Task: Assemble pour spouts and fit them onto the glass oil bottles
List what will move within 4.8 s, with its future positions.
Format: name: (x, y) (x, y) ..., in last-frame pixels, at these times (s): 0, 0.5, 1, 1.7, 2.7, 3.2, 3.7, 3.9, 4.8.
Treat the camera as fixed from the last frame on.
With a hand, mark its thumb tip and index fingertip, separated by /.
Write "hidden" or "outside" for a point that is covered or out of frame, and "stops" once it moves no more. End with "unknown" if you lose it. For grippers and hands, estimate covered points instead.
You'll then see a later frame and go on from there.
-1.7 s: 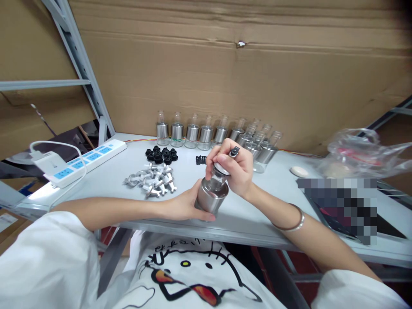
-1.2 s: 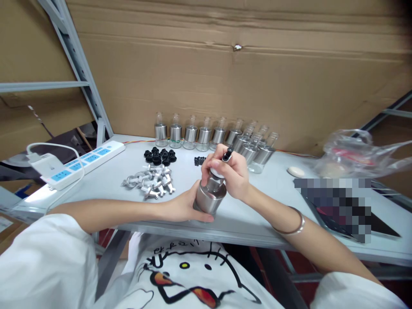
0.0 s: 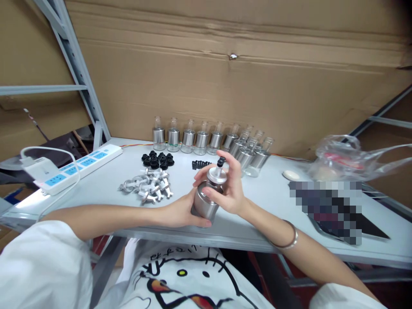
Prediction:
glass oil bottle with steel sleeve: (207, 199) (208, 198) (252, 166) (260, 169) stops
assembled pour spout with black flip lid: (218, 173) (218, 174) (275, 132) (278, 145) stops
silver spout body: hidden hidden hidden hidden hidden hidden (182, 177) (193, 184) (199, 187)
left hand: (214, 227)/(212, 183) (215, 228)/(216, 185) (209, 218)/(212, 199) (205, 220)/(212, 220) (155, 162)/(164, 165) (158, 168)/(162, 171) (179, 174)/(180, 176) (188, 185)/(190, 188) (197, 201)/(200, 194)
right hand: (205, 189)/(216, 154) (203, 201)/(224, 165) (259, 139)/(269, 125) (265, 144)/(269, 145) (228, 158)/(223, 157) (223, 161)/(218, 161) (209, 168)/(206, 167) (199, 180)/(194, 175) (208, 170)/(205, 170)

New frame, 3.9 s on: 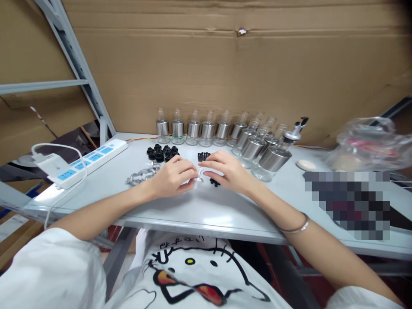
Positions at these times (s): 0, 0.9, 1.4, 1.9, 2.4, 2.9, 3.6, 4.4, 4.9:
silver spout body: (198, 176) (205, 180) (207, 185) (208, 184) (204, 181) (202, 181) (202, 180) (202, 178) (205, 183)
small black spout tip: hidden hidden hidden hidden hidden hidden (215, 176) (213, 164) (213, 177)
left hand: (194, 177)/(196, 180) (203, 194)/(206, 186) (203, 197)/(208, 191) (199, 190)/(209, 191) (202, 191)/(208, 188) (203, 192)/(206, 186) (203, 192)/(206, 184) (204, 192)/(207, 183) (204, 196)/(207, 189)
right hand: (205, 172)/(200, 167) (214, 162)/(211, 162) (226, 166)/(220, 167) (223, 166)/(218, 162) (226, 166)/(222, 167) (223, 166)/(218, 164) (216, 174)/(214, 177) (214, 169)/(214, 167) (213, 180)/(217, 177)

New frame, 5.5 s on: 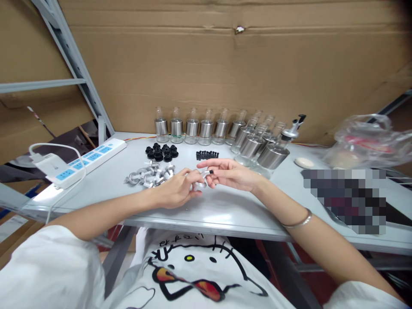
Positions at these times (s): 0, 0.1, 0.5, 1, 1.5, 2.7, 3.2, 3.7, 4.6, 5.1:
silver spout body: (203, 179) (202, 178) (201, 179) (201, 175) (201, 176) (211, 153) (210, 153) (209, 158) (205, 167) (201, 174)
black rubber stopper: hidden hidden hidden hidden hidden (152, 155) (153, 154) (184, 158) (197, 168) (193, 174)
left hand: (200, 191)/(204, 184) (200, 191)/(205, 186) (199, 189)/(205, 181) (198, 183)/(202, 177) (197, 182)/(202, 180) (155, 149)/(157, 151) (155, 150)/(153, 153) (178, 155)/(176, 158) (197, 178)/(190, 167) (197, 180)/(186, 174)
right hand: (214, 174)/(199, 168) (213, 175)/(199, 170) (213, 177)/(204, 172) (213, 169)/(208, 170) (211, 171)/(209, 177) (216, 150)/(215, 157) (216, 151)/(211, 154) (212, 158)/(213, 159) (207, 172)/(207, 168) (205, 177)/(203, 177)

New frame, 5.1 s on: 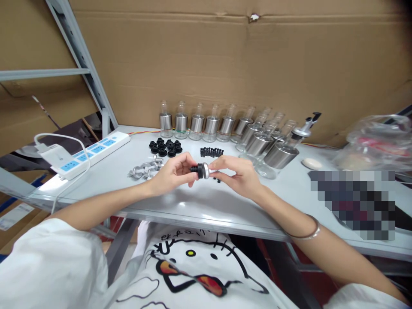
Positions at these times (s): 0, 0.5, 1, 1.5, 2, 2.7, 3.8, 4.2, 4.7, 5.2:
silver spout body: (207, 171) (206, 174) (211, 168) (210, 169) (211, 170) (210, 160) (207, 176) (205, 181) (206, 172) (209, 162)
black rubber stopper: (199, 171) (199, 172) (204, 168) (204, 168) (204, 170) (209, 164) (206, 180) (205, 185) (206, 177) (209, 169)
left hand: (203, 177)/(191, 170) (200, 177)/(196, 175) (209, 173)/(203, 172) (213, 172)/(201, 171) (206, 174)/(200, 174) (205, 164)/(202, 164) (203, 188)/(210, 179) (202, 193)/(207, 187) (205, 185)/(211, 175) (210, 173)/(207, 162)
right hand: (211, 174)/(209, 174) (209, 178)/(209, 178) (213, 167)/(209, 174) (215, 169)/(213, 176) (211, 165)/(218, 173) (214, 157)/(214, 158) (210, 188)/(210, 178) (212, 194)/(209, 185) (206, 186)/(210, 174) (212, 172)/(216, 167)

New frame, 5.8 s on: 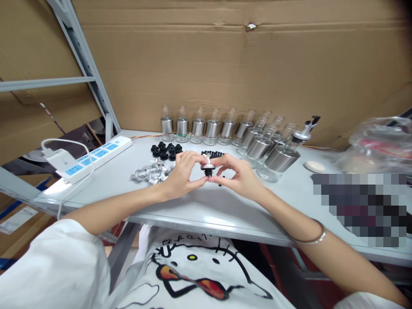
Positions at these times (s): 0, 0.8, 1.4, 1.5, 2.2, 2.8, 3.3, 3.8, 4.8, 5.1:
silver spout body: (209, 165) (209, 166) (209, 167) (210, 164) (208, 167) (210, 166) (206, 168) (212, 173) (210, 167) (210, 165)
black rubber stopper: (209, 173) (208, 174) (208, 174) (210, 171) (208, 173) (207, 172) (204, 175) (209, 181) (208, 176) (207, 174)
black plastic flip lid: hidden hidden hidden hidden (221, 158) (228, 161) (230, 161) (216, 156) (211, 157) (212, 154)
left hand: (206, 175)/(206, 167) (208, 177)/(210, 170) (208, 178)/(212, 169) (208, 176)/(212, 166) (207, 176)/(212, 167) (204, 174)/(213, 169) (205, 178)/(215, 174) (210, 187)/(209, 148) (210, 184)/(211, 153) (210, 181)/(209, 150)
right hand: (208, 181)/(210, 169) (211, 173)/(212, 167) (212, 173)/(210, 167) (212, 175)/(211, 164) (228, 158)/(220, 158) (235, 164)/(227, 159) (237, 162)/(232, 165) (223, 159)/(217, 159) (221, 164)/(213, 166) (210, 170)/(215, 156)

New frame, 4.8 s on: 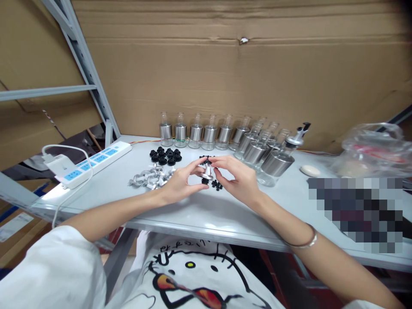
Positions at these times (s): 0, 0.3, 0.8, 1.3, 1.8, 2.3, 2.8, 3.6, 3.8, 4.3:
silver spout body: (207, 173) (207, 170) (207, 172) (206, 172) (208, 172) (204, 171) (217, 168) (229, 150) (237, 154) (238, 150)
black rubber stopper: (205, 181) (204, 179) (204, 181) (206, 181) (207, 181) (203, 174) (220, 171) (230, 158) (235, 160) (237, 157)
black plastic flip lid: (208, 162) (209, 160) (210, 161) (205, 162) (204, 163) (207, 165) (210, 166) (226, 139) (231, 139) (245, 139)
glass oil bottle with steel sleeve: (166, 131) (166, 131) (166, 131) (166, 131) (166, 131) (166, 131) (166, 131) (166, 115) (193, 140) (214, 198)
left hand: (207, 189)/(208, 158) (207, 186)/(206, 156) (206, 188)/(207, 159) (209, 192)/(205, 161) (206, 188)/(204, 160) (207, 180)/(203, 173) (169, 120)/(165, 111) (169, 97)/(166, 95) (201, 117)/(194, 113) (225, 185)/(224, 172)
right hand: (218, 169)/(209, 171) (207, 175)/(212, 162) (206, 180)/(215, 180) (209, 179)/(214, 181) (207, 182)/(218, 179) (204, 185)/(202, 167) (220, 173)/(213, 167) (228, 165)/(232, 143) (229, 161)/(233, 146) (232, 170)/(239, 148)

